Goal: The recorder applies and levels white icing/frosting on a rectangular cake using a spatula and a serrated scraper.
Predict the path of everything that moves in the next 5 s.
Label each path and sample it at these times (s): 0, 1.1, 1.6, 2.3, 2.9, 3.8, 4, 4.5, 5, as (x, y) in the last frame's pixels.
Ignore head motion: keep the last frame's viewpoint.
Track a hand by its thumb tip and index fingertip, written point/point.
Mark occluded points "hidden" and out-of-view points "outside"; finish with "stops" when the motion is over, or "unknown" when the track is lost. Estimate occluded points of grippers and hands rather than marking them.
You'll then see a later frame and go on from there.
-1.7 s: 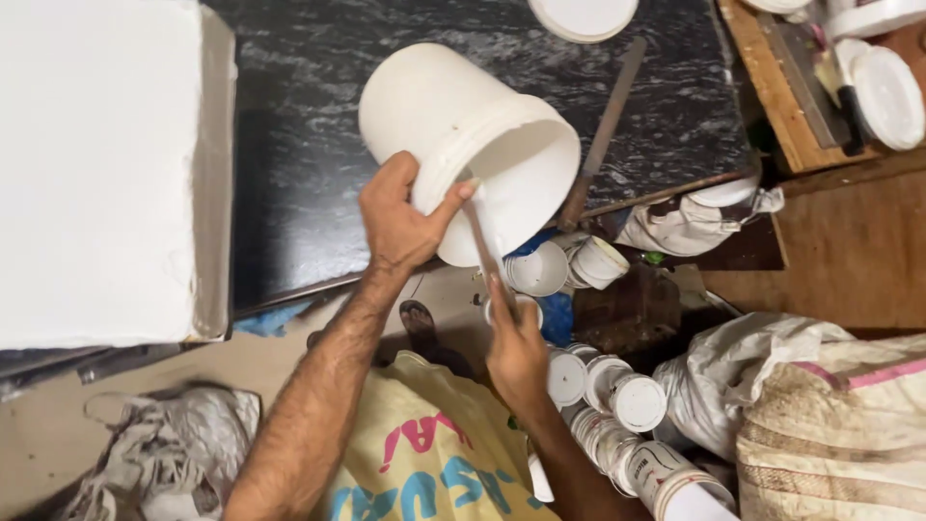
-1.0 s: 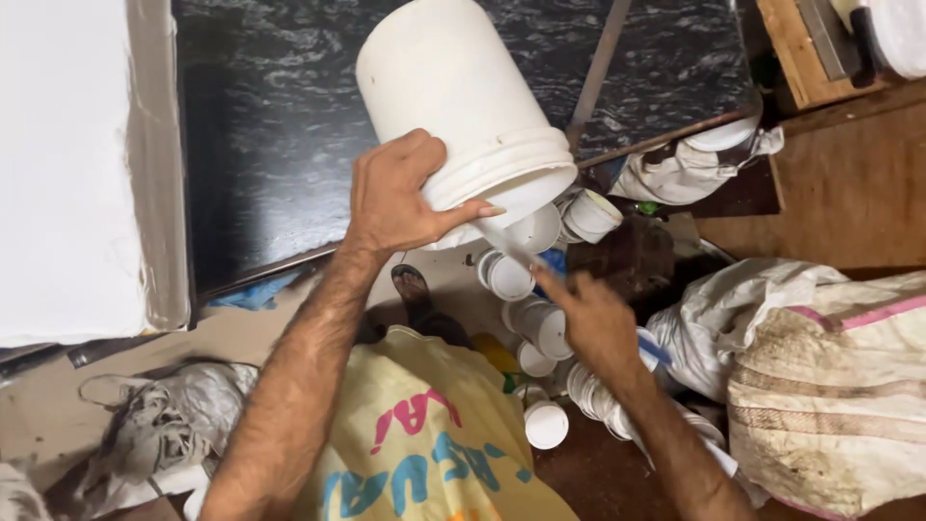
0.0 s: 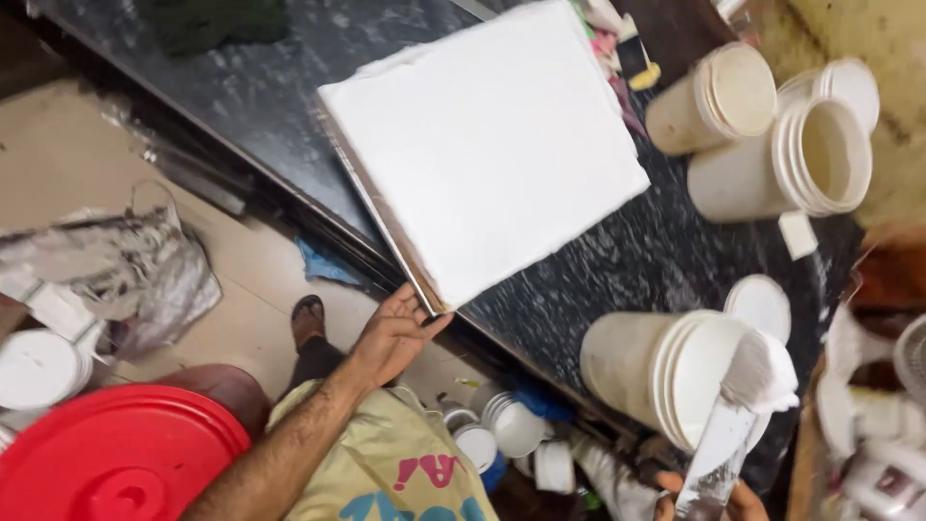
blue-handled icing spatula: (721, 441) (398, 123) (411, 123) (390, 112) (425, 184) (426, 229) (426, 238) (609, 400) (435, 60)
rectangular white-frosted cake on a board: (485, 152) (326, 105) (344, 99) (384, 105) (410, 110) (459, 130) (465, 116) (473, 118) (485, 118)
left hand: (424, 330)/(436, 280) (363, 210)/(384, 223) (363, 208)/(384, 223) (373, 201)/(389, 217) (369, 189)/(388, 203) (352, 141)/(372, 160) (344, 126)/(362, 144) (331, 128)/(332, 154) (380, 209)/(407, 228)
right hand: (738, 508)/(730, 485) (427, 113)/(396, 106) (442, 120)/(407, 110) (405, 125)/(396, 108) (443, 206)/(433, 178) unknown

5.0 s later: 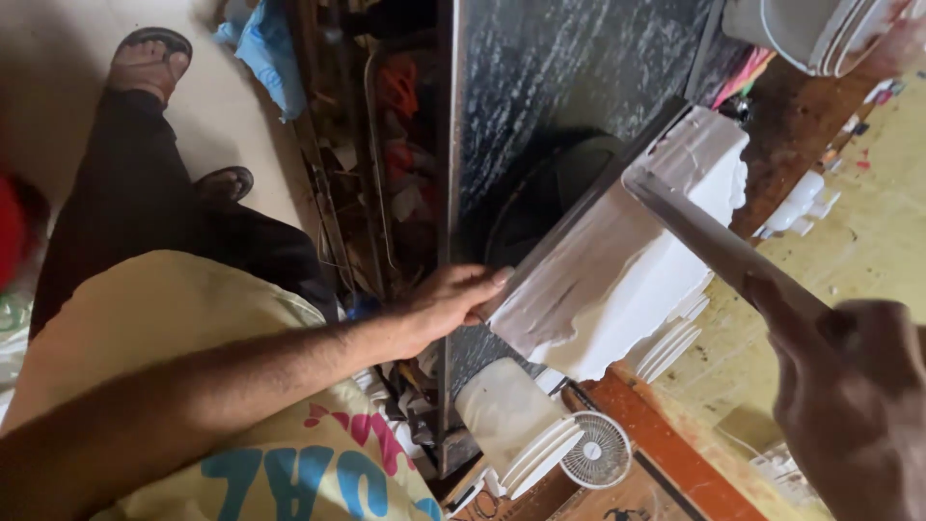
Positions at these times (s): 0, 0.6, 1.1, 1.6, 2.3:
white plastic icing bucket: (517, 424) (517, 424) (517, 424) (517, 424) (555, 479)
blue-handled icing spatula: (731, 256) (718, 261) (673, 406) (648, 486) outside
rectangular white-frosted cake on a board: (629, 246) (637, 240) (609, 240) (523, 159) (523, 159)
left hand: (504, 276)/(504, 299) (514, 263)/(511, 288) (477, 254)/(481, 278) (548, 397)/(533, 377) (566, 468)/(556, 439)
right hand: (786, 336)/(766, 288) (777, 333)/(740, 280) unknown

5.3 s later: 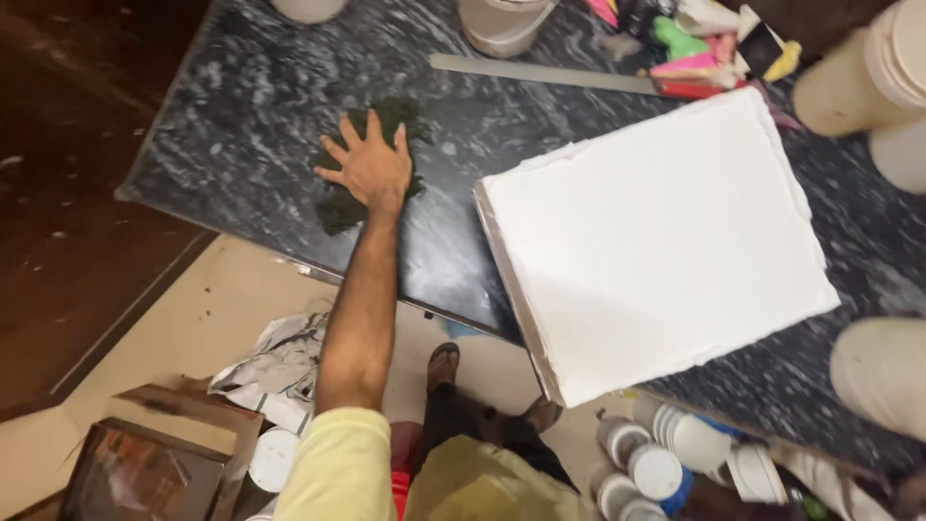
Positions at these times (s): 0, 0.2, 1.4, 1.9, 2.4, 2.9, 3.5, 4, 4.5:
dark green cloth: (369, 164) (432, 207) hidden hidden (704, 316) outside (787, 442) outside (827, 352)
left hand: (402, 129)/(370, 112) (485, 212)/(477, 191) unknown

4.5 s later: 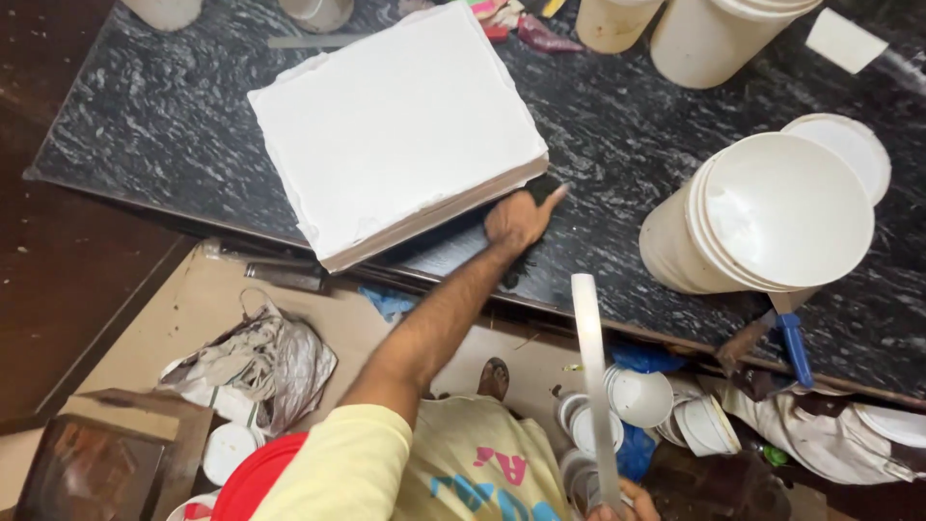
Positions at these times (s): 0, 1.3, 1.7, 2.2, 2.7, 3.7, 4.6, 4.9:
rectangular white-frosted cake on a board: (398, 133) (395, 149) (387, 150) (394, 151) (411, 146) (402, 144) stops
dark green cloth: (532, 210) (519, 225) stops
long black-handled serrated knife: (596, 398) (531, 207) (453, 209) (355, 212) (533, 237) (434, 212) (491, 201) (515, 191)
left hand: (567, 194)/(526, 187) (278, 253)/(343, 254) (275, 253)/(346, 251) (314, 265)/(388, 265) (272, 260)/(349, 255) (299, 254)/(376, 262) (283, 249)/(362, 259) (283, 248)/(362, 258)
right hand: (604, 468)/(613, 445) (549, 296)/(562, 263) (491, 307)/(497, 271) (431, 314)/(430, 274) (554, 341)/(566, 304) (487, 320)/(482, 284) (526, 305)/(528, 271) (549, 284)/(552, 250)

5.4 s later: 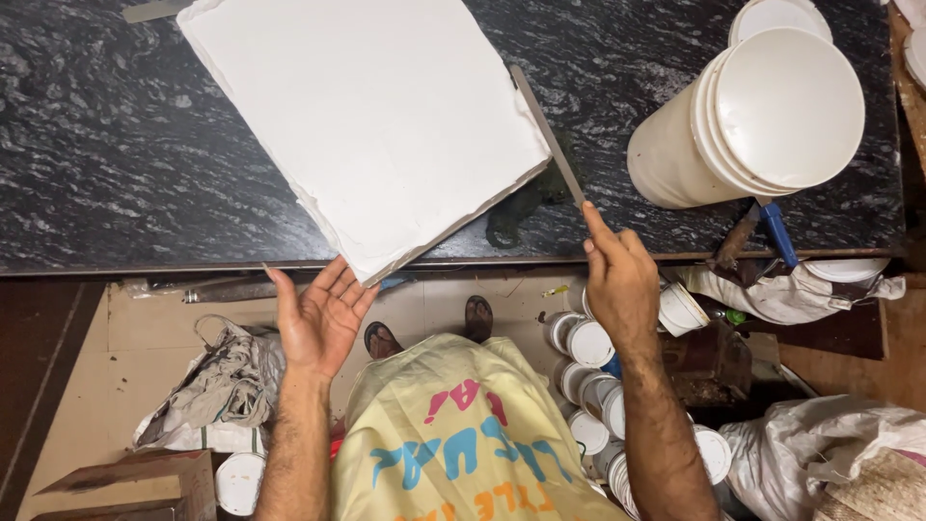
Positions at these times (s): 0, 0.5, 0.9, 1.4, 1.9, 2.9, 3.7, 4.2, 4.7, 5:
rectangular white-frosted cake on a board: (365, 113) (375, 110) (367, 97) (324, 92) (374, 98) (370, 95) stops
long black-handled serrated knife: (556, 152) (411, 263) (808, 168) (744, 274) (602, 183) (406, 165) (500, 156) (568, 92) (468, 124) (366, 194)
left hand: (268, 274)/(353, 256) (291, 275)/(372, 256) (339, 272)/(411, 267) (165, 262)/(244, 224) (226, 272)/(309, 240) (273, 283)/(351, 253) (235, 269)/(316, 244) (239, 271)/(320, 246) (251, 270)/(328, 242) (261, 272)/(336, 244)
right hand: (583, 246)/(582, 206) (503, 322)/(481, 282) (750, 267)/(781, 230) (718, 372)/(740, 334) (619, 277)/(627, 234) (490, 254)/(466, 213) (559, 241)/(546, 200) (599, 179)/(595, 138) (527, 209)/(511, 164) (451, 266)/(430, 228)

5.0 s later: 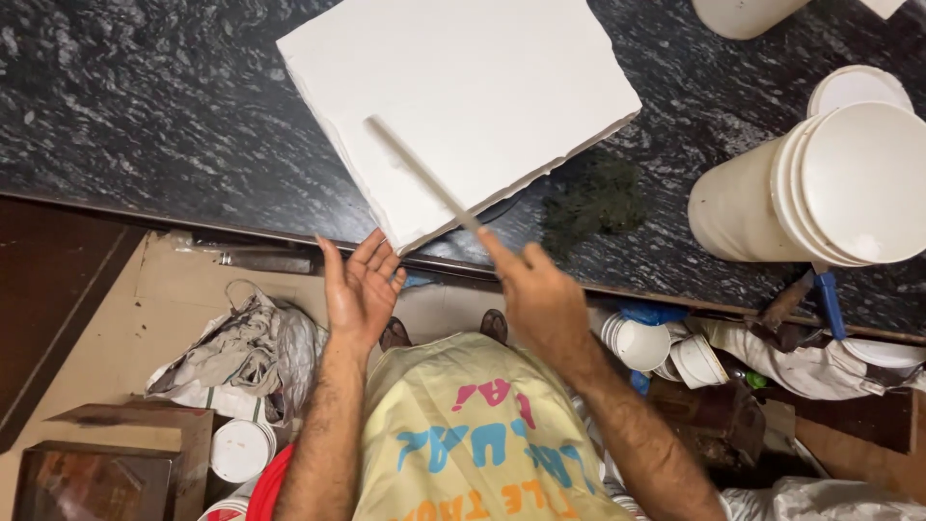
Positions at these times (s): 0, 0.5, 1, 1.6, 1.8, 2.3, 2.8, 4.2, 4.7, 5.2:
rectangular white-frosted cake on a board: (456, 94) (459, 91) (404, 88) (432, 108) (428, 108) (434, 104) (431, 108) (429, 115) (416, 116) (435, 107)
long black-handled serrated knife: (437, 188) (907, 218) (783, 342) (647, 201) (627, 190) (439, 235) (629, 153) (787, 314) (671, 229) (609, 146)
left hand: (317, 242)/(388, 231) (370, 245)/(421, 254) (300, 249)/(376, 228) (330, 240)/(404, 232) (330, 242)/(405, 231) (330, 239)/(407, 227) (330, 244)/(403, 230) (356, 238)/(416, 232) (338, 245)/(405, 233) (321, 245)/(390, 231)
right hand: (502, 272)/(489, 232) (812, 307)/(859, 276) (739, 432)/(770, 393) (654, 298)/(666, 257) (639, 283)/(646, 243) (522, 315)/(505, 270) (647, 242)/(649, 201) (736, 403)/(771, 370) (665, 335)/(683, 293) (630, 237)/(635, 199)

